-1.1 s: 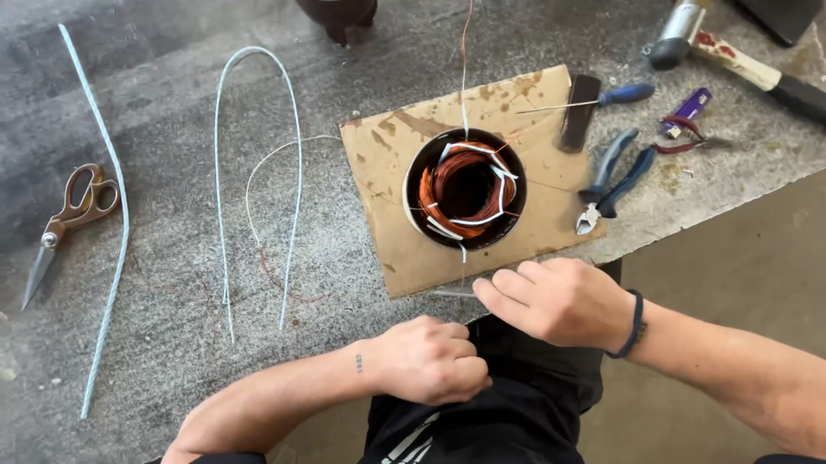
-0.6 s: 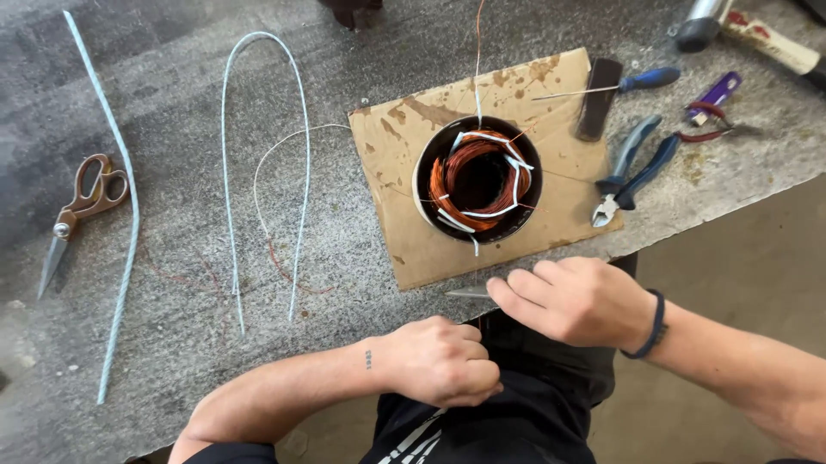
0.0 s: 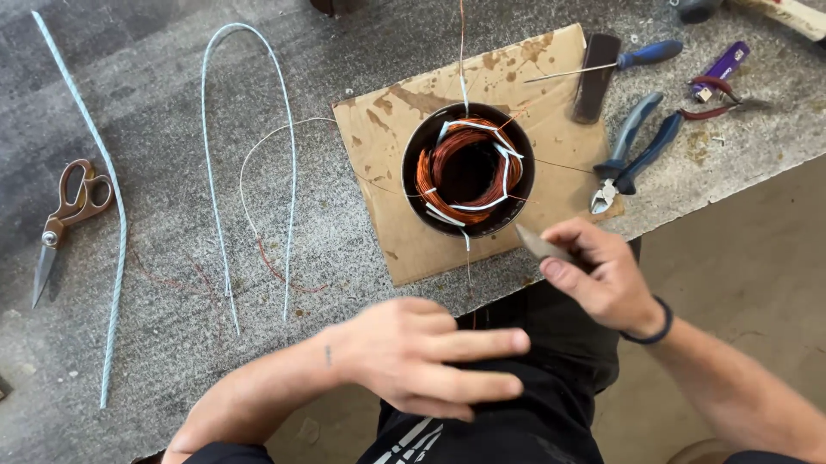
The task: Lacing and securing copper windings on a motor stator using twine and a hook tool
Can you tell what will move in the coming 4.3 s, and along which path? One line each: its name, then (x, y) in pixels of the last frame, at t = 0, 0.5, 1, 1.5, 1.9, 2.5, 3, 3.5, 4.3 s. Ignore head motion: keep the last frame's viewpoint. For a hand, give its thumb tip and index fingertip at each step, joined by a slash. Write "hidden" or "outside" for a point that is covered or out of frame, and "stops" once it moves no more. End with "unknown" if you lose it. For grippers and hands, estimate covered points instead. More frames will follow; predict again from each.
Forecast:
small knife: (547, 250) (501, 271) (464, 286) (458, 290) (459, 285) hidden hidden (480, 274) (478, 270)
copper lead wire with white sleeve: (470, 277) (459, 269) (452, 264) (448, 268) (445, 268) (444, 267) (439, 261) (451, 273) (456, 267)
left hand: (476, 413)/(514, 386) (472, 360)/(441, 344) (452, 344)/(426, 356) (452, 350)/(422, 352) (450, 346)/(418, 353) (455, 362)/(427, 358) (458, 349)/(440, 347) (461, 353)/(427, 361) (455, 320)/(424, 341)
right hand: (545, 264)/(543, 248) (496, 279)/(498, 268) (450, 283)/(452, 275) (451, 266)/(455, 281) (453, 263)/(456, 254) (457, 277)/(460, 268) (469, 266)/(474, 260) (477, 284)/(464, 257) (459, 270)/(464, 263)

